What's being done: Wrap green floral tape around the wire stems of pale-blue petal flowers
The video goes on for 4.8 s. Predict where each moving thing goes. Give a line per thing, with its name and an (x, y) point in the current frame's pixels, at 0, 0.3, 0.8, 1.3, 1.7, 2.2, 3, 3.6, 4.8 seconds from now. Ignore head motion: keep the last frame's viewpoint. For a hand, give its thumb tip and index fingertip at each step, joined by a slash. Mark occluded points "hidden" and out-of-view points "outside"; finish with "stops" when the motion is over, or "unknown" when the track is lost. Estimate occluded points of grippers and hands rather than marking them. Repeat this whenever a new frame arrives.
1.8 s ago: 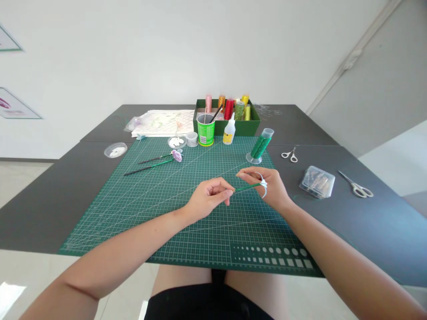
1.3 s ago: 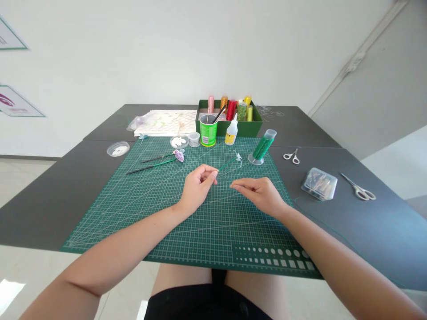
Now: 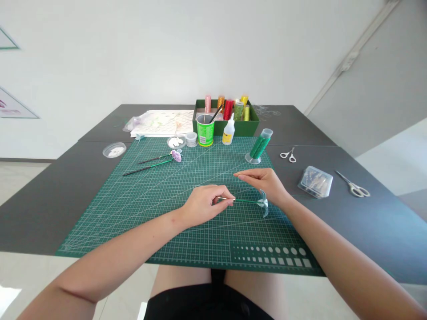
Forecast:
pale-blue flower on wire stem: (249, 201) (249, 199) (236, 168) (232, 168) (233, 169) (228, 169) (239, 167) (255, 162) (252, 163)
thin green wrapping thread: (235, 176) (233, 179) (230, 184) (230, 185) (233, 183) (250, 164) (233, 178) (253, 169) (252, 170)
left hand: (231, 201)/(232, 204) (232, 200)/(233, 202) (225, 182)/(225, 178) (223, 180)/(223, 175) (225, 182)/(224, 176) (223, 179)/(221, 178) (234, 184)/(232, 179) (251, 183)/(252, 183) (250, 185)/(249, 186)
right hand: (237, 176)/(233, 176) (235, 179)/(231, 180) (234, 185)/(229, 186) (233, 186)/(229, 188) (236, 184)/(231, 185) (250, 163)/(255, 164) (233, 178)/(232, 179) (255, 169)/(252, 171) (254, 170)/(252, 173)

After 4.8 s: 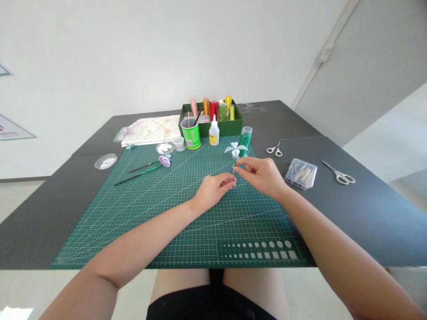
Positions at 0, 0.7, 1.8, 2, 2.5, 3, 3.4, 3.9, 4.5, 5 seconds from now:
right hand: (236, 168)/(236, 171) (236, 168)/(235, 171) (236, 171)/(240, 175) (236, 171)/(240, 175) (236, 171)/(242, 177) (235, 171)/(240, 175) stops

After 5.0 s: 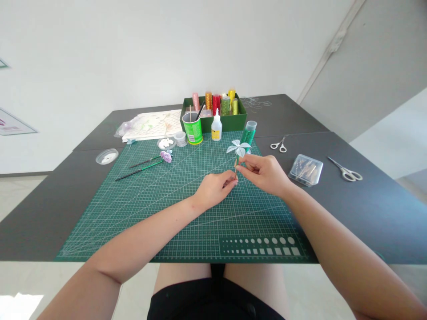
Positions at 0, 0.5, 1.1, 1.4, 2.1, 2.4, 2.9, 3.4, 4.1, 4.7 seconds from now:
pale-blue flower on wire stem: (238, 159) (231, 162) (225, 159) (230, 169) (247, 193) (249, 190) (245, 180) (247, 189) (238, 169) (221, 157)
thin green wrapping thread: (237, 167) (229, 172) (220, 174) (229, 172) (232, 163) (232, 166) (230, 170) (235, 161) (232, 172) (248, 155)
left hand: (235, 182)/(234, 184) (227, 174)/(230, 177) (215, 167)/(217, 172) (219, 174)/(220, 177) (231, 192)/(229, 196) (232, 191)/(232, 193) (230, 185)/(230, 187) (232, 191)/(231, 194) (223, 179)/(222, 178) (213, 169)/(217, 168)
right hand: (238, 167)/(240, 171) (228, 170)/(229, 173) (225, 176)/(220, 177) (233, 171)/(228, 175) (236, 163)/(231, 163) (234, 166)/(230, 167) (232, 170)/(230, 171) (239, 162)/(233, 163) (231, 173)/(230, 175) (246, 153)/(250, 155)

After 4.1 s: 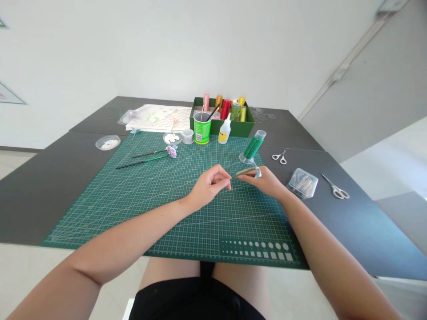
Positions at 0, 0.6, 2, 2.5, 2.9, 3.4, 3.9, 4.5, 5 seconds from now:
pale-blue flower on wire stem: (246, 173) (229, 160) (237, 165) (231, 164) (231, 164) (247, 192) (253, 195) (253, 192) (238, 165)
thin green wrapping thread: (236, 176) (253, 162) (231, 172) (228, 179) (230, 186) (235, 176) (238, 173) (238, 174) (233, 178)
left hand: (231, 181)/(228, 180) (221, 170)/(223, 169) (231, 176)/(230, 180) (221, 171)/(223, 174) (221, 172)/(222, 175) (231, 194)/(234, 196) (235, 195)/(237, 195) (237, 192)/(236, 192) (226, 173)/(230, 172)
right hand: (236, 177)/(234, 178) (252, 160)/(255, 162) (230, 172)/(227, 177) (231, 181)/(225, 184) (231, 187)/(227, 192) (238, 177)/(235, 177) (241, 172)/(237, 174) (242, 173)/(237, 177) (237, 177)/(235, 182)

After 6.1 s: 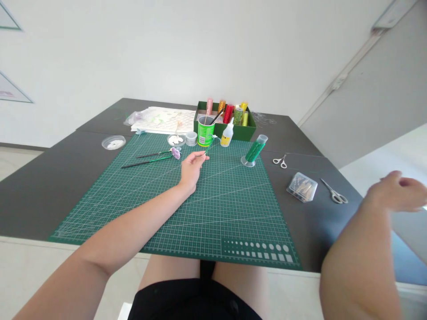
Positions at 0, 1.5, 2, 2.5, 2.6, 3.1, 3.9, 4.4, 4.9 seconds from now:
pale-blue flower on wire stem: (209, 148) (235, 164) (230, 163) (237, 182) (242, 190) (256, 195) (240, 164) (232, 160) (231, 160)
thin green wrapping thread: hidden (230, 171) (227, 172) (235, 182) (238, 178) (243, 167) (234, 180) (246, 161) (226, 168)
left hand: (206, 156)/(207, 154) (227, 169)/(230, 176) (223, 170)/(223, 174) (226, 185)/(226, 188) (230, 190)/(229, 194) (238, 195)/(237, 197) (228, 171)/(229, 170) (224, 168)/(225, 168) (225, 170)/(226, 170)

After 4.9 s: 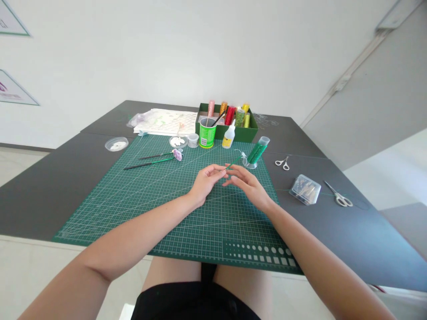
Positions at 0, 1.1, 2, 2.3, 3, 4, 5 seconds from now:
pale-blue flower on wire stem: (233, 162) (248, 193) (249, 176) (231, 160) (223, 154) (222, 159) (235, 173)
thin green wrapping thread: (228, 170) (243, 173) (238, 177) (236, 185) (255, 162) (246, 162) (233, 179)
left hand: (226, 171)/(228, 171) (235, 196)/(237, 197) (235, 183)/(233, 185) (222, 169)/(222, 170) (220, 163)/(222, 162) (227, 166)/(223, 168) (225, 178)/(226, 181)
right hand: (231, 177)/(224, 167) (250, 173)/(241, 173) (241, 178)/(236, 179) (238, 184)/(234, 186) (255, 164)/(254, 163) (248, 167)/(244, 162) (238, 179)/(233, 183)

